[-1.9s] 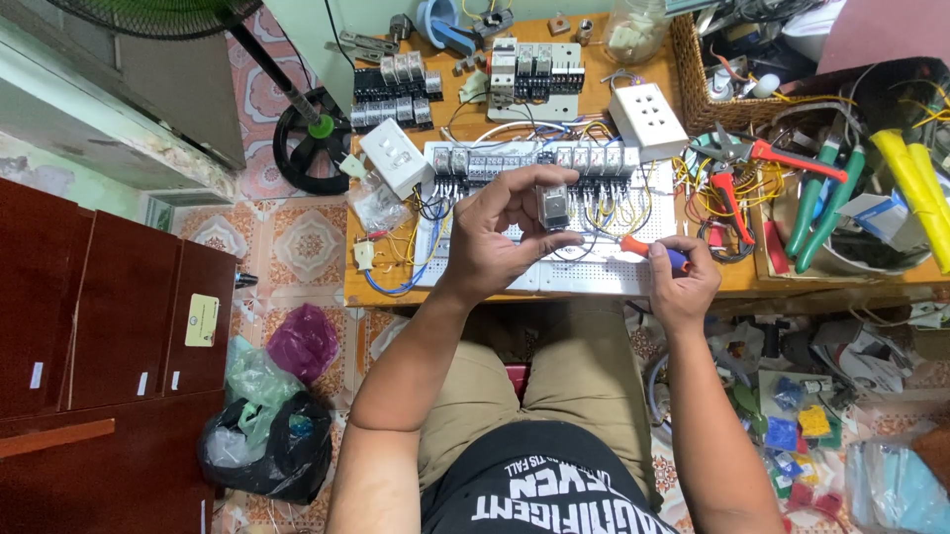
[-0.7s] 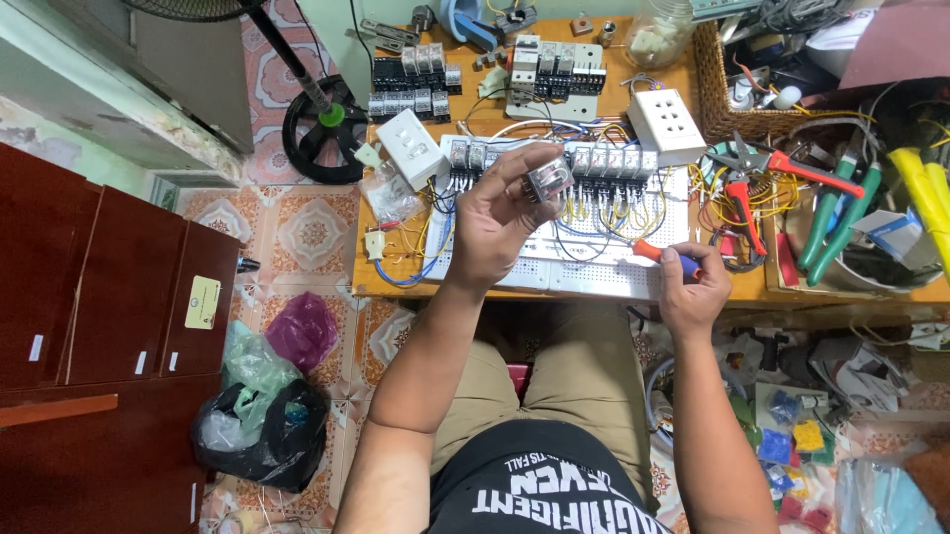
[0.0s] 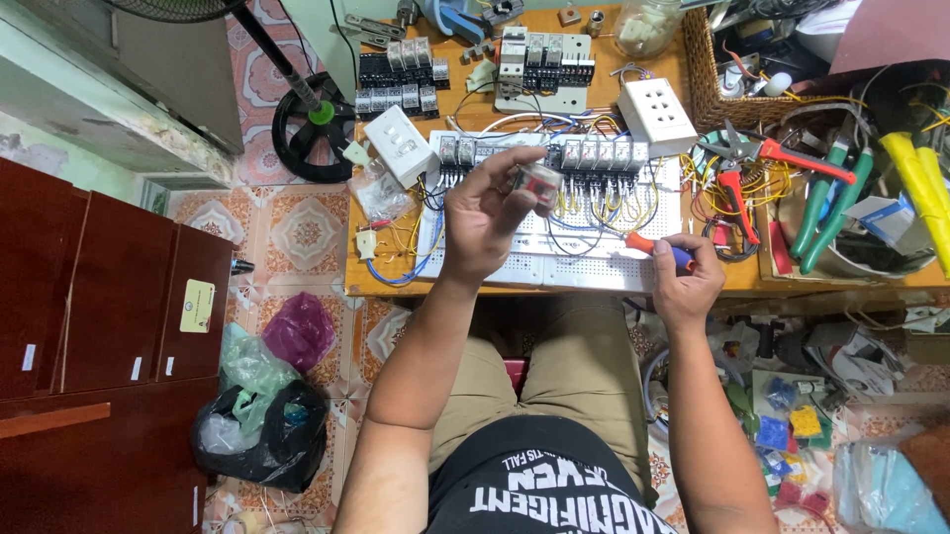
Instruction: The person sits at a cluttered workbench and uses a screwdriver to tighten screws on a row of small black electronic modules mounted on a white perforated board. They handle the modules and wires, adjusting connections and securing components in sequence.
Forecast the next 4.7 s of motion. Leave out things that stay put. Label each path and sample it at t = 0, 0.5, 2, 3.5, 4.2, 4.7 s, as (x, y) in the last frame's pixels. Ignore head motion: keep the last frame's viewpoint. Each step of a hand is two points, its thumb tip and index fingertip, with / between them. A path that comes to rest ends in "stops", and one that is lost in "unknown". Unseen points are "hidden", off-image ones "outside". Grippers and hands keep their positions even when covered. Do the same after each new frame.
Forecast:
clear-cased plug-in relay: (537, 184) (540, 196) (536, 183) (508, 184) (519, 209) (522, 210)
left hand: (532, 198)/(538, 150) (555, 217)/(541, 175) (543, 206)/(534, 153) (503, 207)/(521, 148) (514, 231)/(537, 171) (496, 221)/(520, 174)

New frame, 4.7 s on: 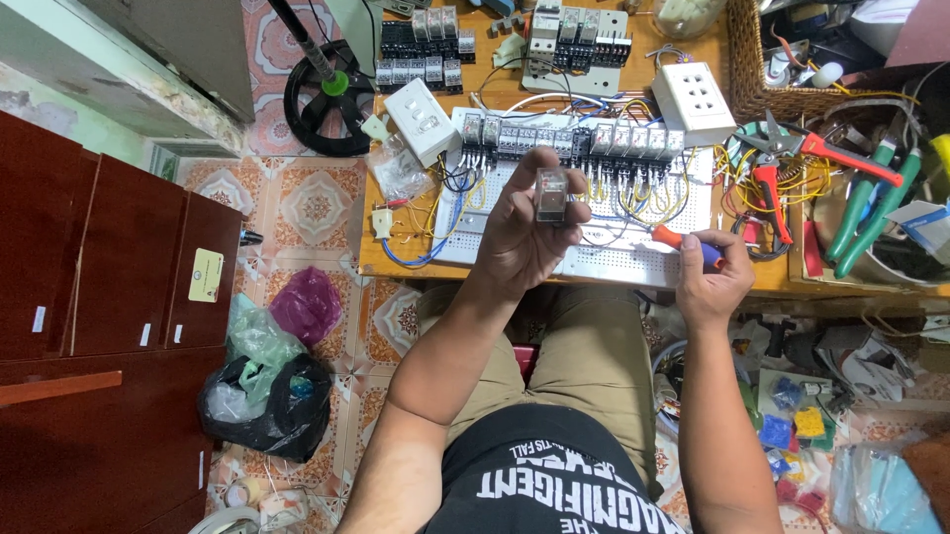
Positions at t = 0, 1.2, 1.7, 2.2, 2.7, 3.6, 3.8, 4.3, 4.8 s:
clear-cased plug-in relay: (551, 196) (557, 192) (551, 196) (551, 204) (552, 207) (573, 89) (577, 108) (582, 113) (572, 106)
left hand: (523, 206)/(550, 158) (528, 217)/(552, 172) (545, 228)/(538, 164) (548, 234)/(536, 172) (553, 239)/(538, 175) (585, 103)/(580, 76) (579, 105)/(576, 69) (578, 113)/(581, 94) (587, 110)/(575, 85)

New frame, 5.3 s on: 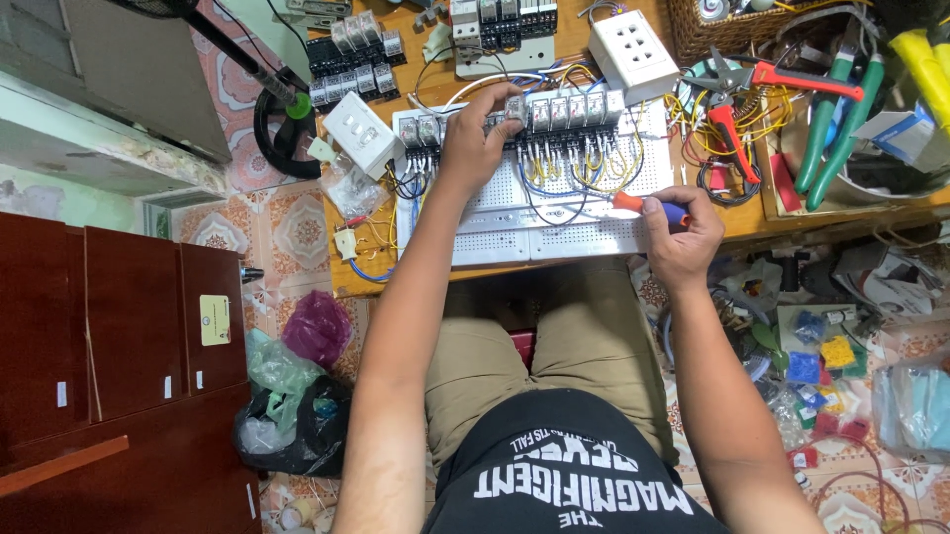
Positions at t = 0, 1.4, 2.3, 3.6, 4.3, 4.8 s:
orange and blue screwdriver: (640, 205) (641, 206) (645, 200) (667, 256) (570, 313) (587, 294)
left hand: (519, 124)/(519, 92) (532, 113)/(523, 95) (546, 132)/(532, 94) (532, 127)/(522, 101) (535, 129)/(518, 91) (458, 22)/outside
right hand: (652, 199)/(657, 200) (652, 201)/(656, 203) (656, 189)/(657, 192) (650, 262)/(658, 256) (549, 314)/(552, 314) (566, 296)/(566, 299)

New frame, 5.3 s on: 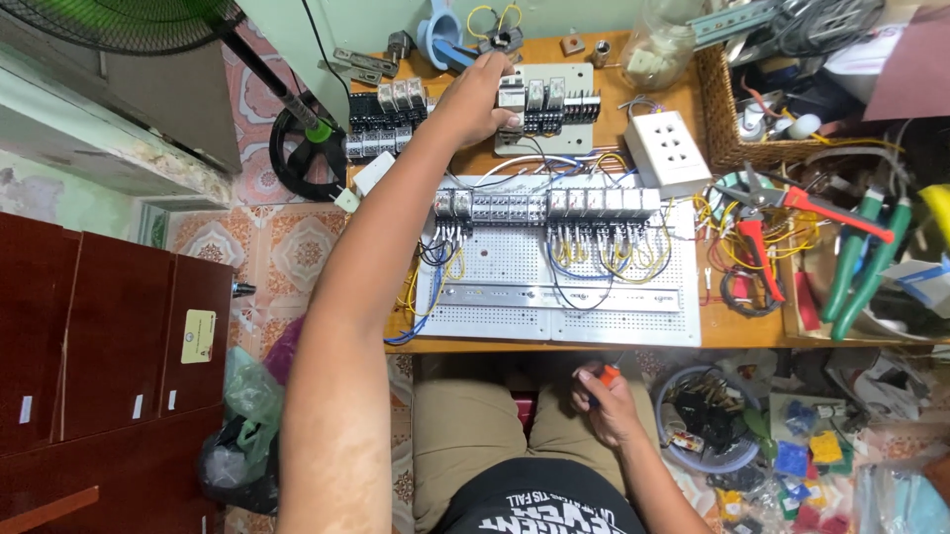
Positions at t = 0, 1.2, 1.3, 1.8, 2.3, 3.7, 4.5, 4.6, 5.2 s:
orange and blue screwdriver: (604, 380) (604, 376) (605, 374) (606, 376) (607, 395) (614, 295) (599, 303) (616, 310) (633, 311)
metal plate with circuit breaker and relays: (545, 108) (546, 103) (546, 102) (546, 109) (544, 130) stops
left hand: (517, 119)/(509, 77) (517, 136)/(505, 95) (518, 137)/(505, 95) (518, 122)/(511, 77) (548, 266)/(546, 229) (575, 291)/(563, 277) (582, 256)/(581, 259) (581, 258)/(580, 257) (577, 264)/(582, 265)
right hand: (581, 373)/(579, 378) (576, 369)/(583, 378) (576, 369)/(581, 376) (577, 370)/(582, 377) (577, 385)/(577, 388) (609, 297)/(617, 279) (589, 282)/(592, 278) (607, 285)/(603, 281) (617, 285)/(618, 283)

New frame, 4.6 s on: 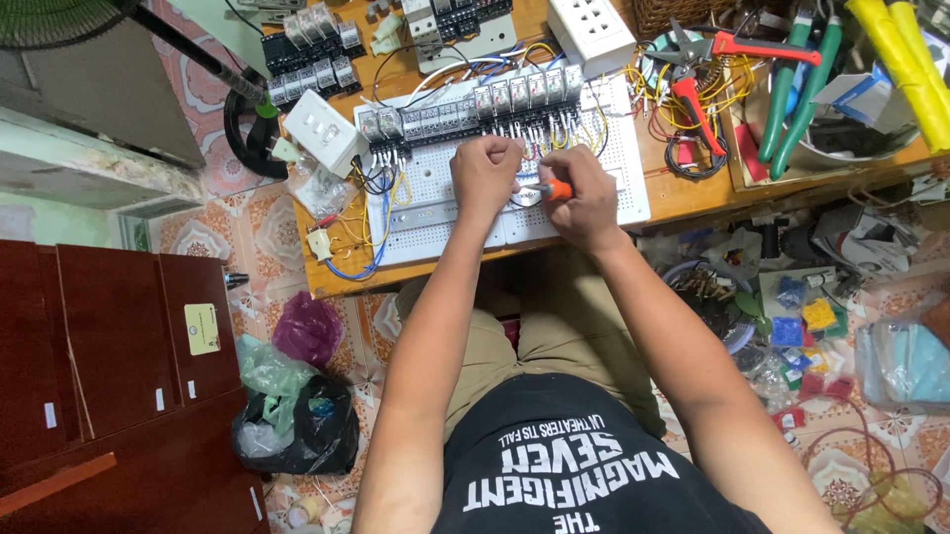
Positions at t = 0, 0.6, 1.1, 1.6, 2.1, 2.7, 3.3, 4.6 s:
orange and blue screwdriver: (558, 190) (572, 185) (571, 184) (572, 183) (567, 136) (539, 68) (520, 75) hidden
thin black wire: (528, 205) (529, 204) (529, 205) (531, 204) (542, 198) stops
right hand: (545, 166)/(541, 164) (551, 162)/(552, 160) (552, 160)/(553, 157) (553, 160)/(552, 157) (564, 158)/(583, 132) (529, 83)/(531, 57) (505, 82)/(526, 50) (521, 86)/(506, 58)

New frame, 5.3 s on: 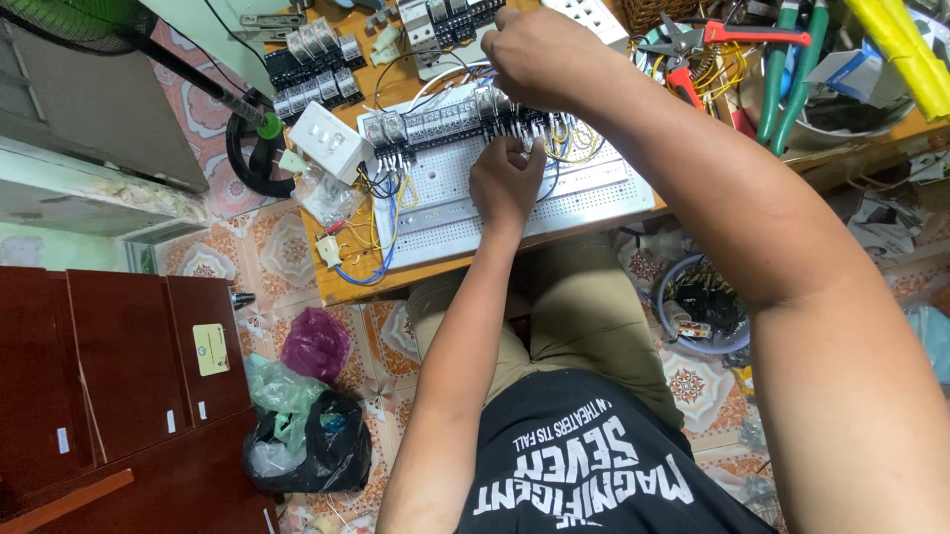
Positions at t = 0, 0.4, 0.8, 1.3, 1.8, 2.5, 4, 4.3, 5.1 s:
orange and blue screwdriver: hidden hidden (506, 74) (536, 65) (527, 77) hidden hidden hidden hidden
right hand: (498, 67)/(508, 53) (500, 61)/(508, 58) (504, 70)/(506, 61) (530, 68)/(530, 57) (526, 85)/(516, 62) (540, 78)/(511, 56) (499, 77)/(522, 51) (506, 74)/(522, 52) (497, 78)/(524, 57)

